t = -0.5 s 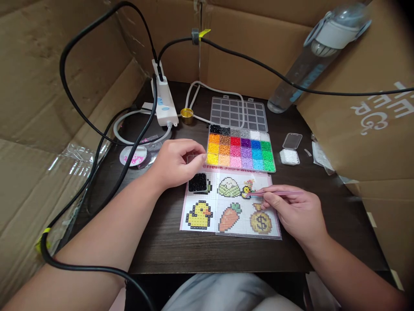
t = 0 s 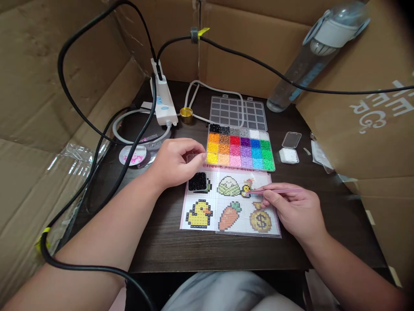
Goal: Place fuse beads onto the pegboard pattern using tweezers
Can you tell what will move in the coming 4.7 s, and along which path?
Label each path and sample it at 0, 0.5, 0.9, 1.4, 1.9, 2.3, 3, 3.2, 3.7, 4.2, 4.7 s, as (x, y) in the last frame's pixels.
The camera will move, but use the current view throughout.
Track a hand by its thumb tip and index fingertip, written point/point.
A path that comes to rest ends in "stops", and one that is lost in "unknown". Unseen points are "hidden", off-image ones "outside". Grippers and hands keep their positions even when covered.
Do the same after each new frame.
pink tweezers: (279, 191) (291, 161) (261, 143) (255, 142) (240, 146) (238, 148) (238, 149) (238, 150) (259, 143) (283, 188) (278, 190)
right hand: (262, 190)/(258, 192) (277, 161)/(271, 166) (246, 142)/(245, 145) (242, 143)/(240, 144) (227, 147)/(227, 149) (225, 151)/(224, 153) (225, 152)/(222, 155) (224, 152)/(223, 156) (242, 145)/(241, 146) (266, 188)/(262, 189) (263, 189)/(258, 189)

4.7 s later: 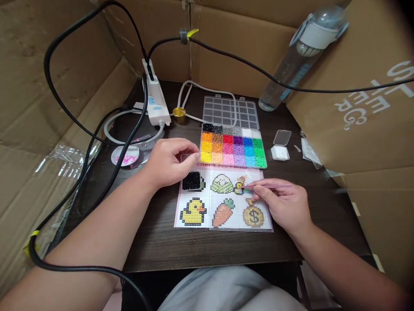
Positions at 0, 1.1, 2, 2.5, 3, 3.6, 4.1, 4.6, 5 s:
pink tweezers: (268, 187) (280, 156) (231, 150) stops
right hand: (254, 185)/(250, 186) (261, 156)/(259, 162) (218, 154)/(217, 154) stops

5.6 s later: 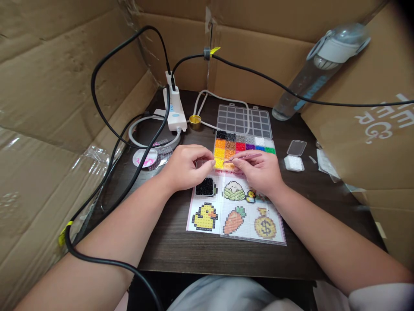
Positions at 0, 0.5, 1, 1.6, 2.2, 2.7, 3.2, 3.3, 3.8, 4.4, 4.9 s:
pink tweezers: (245, 157) (250, 154) (287, 195) (283, 194) (283, 194) (285, 193) (253, 150) (245, 154) (244, 157) (244, 157) (260, 151)
right hand: (232, 160)/(231, 162) (237, 155)/(236, 158) (271, 195)/(268, 195) (265, 193)/(263, 193) (265, 192)/(262, 193) (269, 192)/(265, 192) (236, 152)/(235, 154) (231, 155)/(231, 157) (230, 158)/(229, 161) (230, 158)/(229, 161) (243, 151)/(242, 154)

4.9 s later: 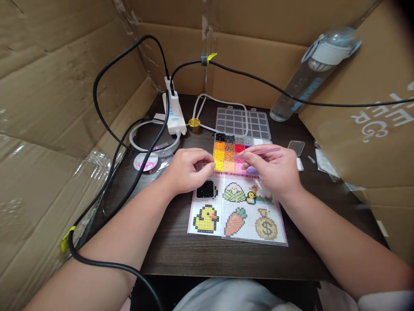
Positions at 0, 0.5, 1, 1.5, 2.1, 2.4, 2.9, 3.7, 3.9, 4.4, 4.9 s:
pink tweezers: (259, 152) (291, 192) (282, 193) (282, 193) (288, 186) (251, 154) (242, 157) stops
right hand: (242, 153)/(241, 156) (277, 191)/(274, 195) (267, 192)/(264, 193) (266, 192)/(263, 192) (272, 184)/(268, 185) (237, 158)/(235, 159) (231, 160)/(229, 163) (230, 161)/(229, 164) (231, 160)/(228, 163) (230, 160)/(228, 164) (231, 158)/(231, 161)

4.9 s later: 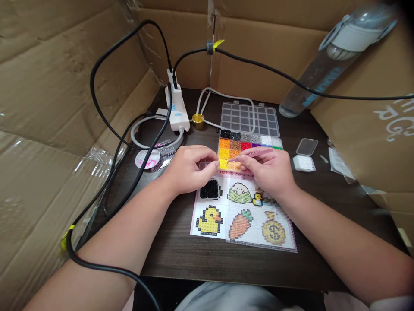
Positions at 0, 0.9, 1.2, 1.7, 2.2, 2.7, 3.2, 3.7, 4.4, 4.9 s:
pink tweezers: (251, 155) (297, 198) (296, 197) (297, 198) (283, 154) (250, 156) (249, 156) (250, 157) (250, 157) (309, 150)
right hand: (238, 156)/(237, 160) (279, 196)/(275, 199) (278, 196)/(274, 196) (278, 195)/(273, 197) (256, 158)/(254, 159) (237, 158)/(234, 162) (237, 159)/(234, 163) (235, 159)/(234, 163) (236, 160)/(233, 163) (284, 151)/(280, 155)

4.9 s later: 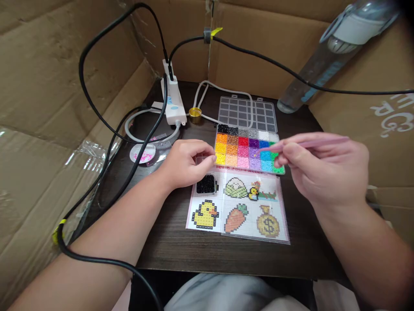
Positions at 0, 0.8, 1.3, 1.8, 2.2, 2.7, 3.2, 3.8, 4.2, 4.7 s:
pink tweezers: (304, 144) (287, 196) (287, 197) (292, 162) (243, 151) stops
right hand: (280, 145)/(276, 150) (274, 195)/(269, 199) (272, 194)/(267, 196) (274, 162)/(270, 169) (229, 153)/(228, 155) stops

